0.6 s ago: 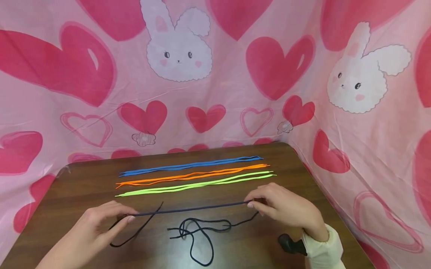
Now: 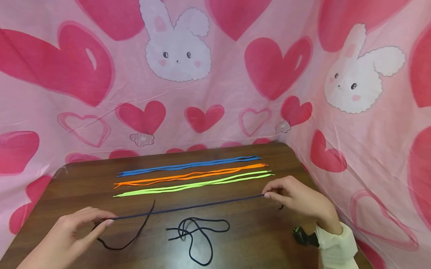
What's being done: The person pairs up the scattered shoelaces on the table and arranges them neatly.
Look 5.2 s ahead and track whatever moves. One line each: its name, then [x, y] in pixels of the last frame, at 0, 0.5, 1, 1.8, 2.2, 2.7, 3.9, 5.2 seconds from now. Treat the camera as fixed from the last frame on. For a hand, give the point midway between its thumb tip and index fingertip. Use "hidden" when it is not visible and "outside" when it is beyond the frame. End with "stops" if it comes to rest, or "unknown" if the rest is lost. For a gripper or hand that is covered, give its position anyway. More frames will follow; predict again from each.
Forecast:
dark navy shoelace: [189, 207] [186, 201] [186, 198] [188, 192] [188, 194] [189, 199] [188, 195] [188, 193]
left hand: [111, 225] [95, 221] [79, 210] [70, 210] [70, 213] [68, 219] [60, 217] [60, 214]
right hand: [264, 201] [276, 189] [287, 185] [297, 180] [298, 182] [302, 182] [304, 177] [303, 178]

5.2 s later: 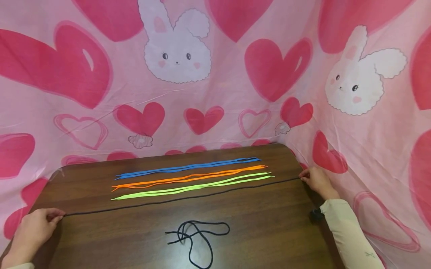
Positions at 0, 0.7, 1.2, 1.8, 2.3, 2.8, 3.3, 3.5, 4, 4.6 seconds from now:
dark navy shoelace: [199, 231] [199, 231] [199, 231] [198, 239] [202, 226] [203, 222] [202, 216] [202, 209] [203, 198] [205, 185]
left hand: [57, 218] [91, 204] [186, 219] [197, 221] [203, 231] [200, 228] [195, 221] [190, 214] [181, 202] [172, 194]
right hand: [303, 180] [282, 176] [215, 221] [207, 241] [205, 231] [208, 226] [210, 223] [214, 216] [224, 206] [236, 193]

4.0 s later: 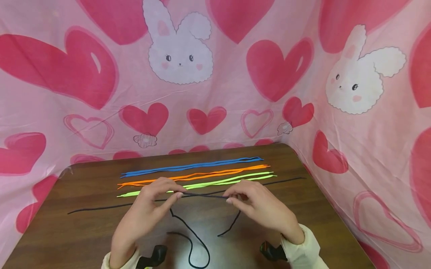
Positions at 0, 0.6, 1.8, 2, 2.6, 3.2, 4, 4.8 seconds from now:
dark navy shoelace: [205, 196] [207, 183] [205, 183] [205, 184] [206, 188] [204, 192] [201, 195] [194, 192]
left hand: [183, 198] [174, 190] [173, 189] [173, 188] [170, 194] [158, 206] [127, 211] [98, 206]
right hand: [225, 203] [236, 190] [240, 186] [239, 188] [242, 191] [254, 187] [270, 186] [284, 182]

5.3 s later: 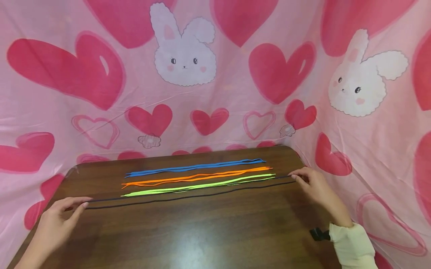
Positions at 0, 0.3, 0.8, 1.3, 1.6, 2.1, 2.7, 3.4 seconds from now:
dark navy shoelace: [193, 191] [192, 193] [193, 197] [193, 205] [193, 209] [192, 207] [193, 201] [192, 199]
left hand: [84, 204] [77, 208] [69, 215] [66, 224] [66, 229] [63, 230] [65, 222] [66, 218]
right hand: [293, 178] [296, 180] [304, 183] [312, 189] [315, 190] [314, 191] [312, 185] [310, 183]

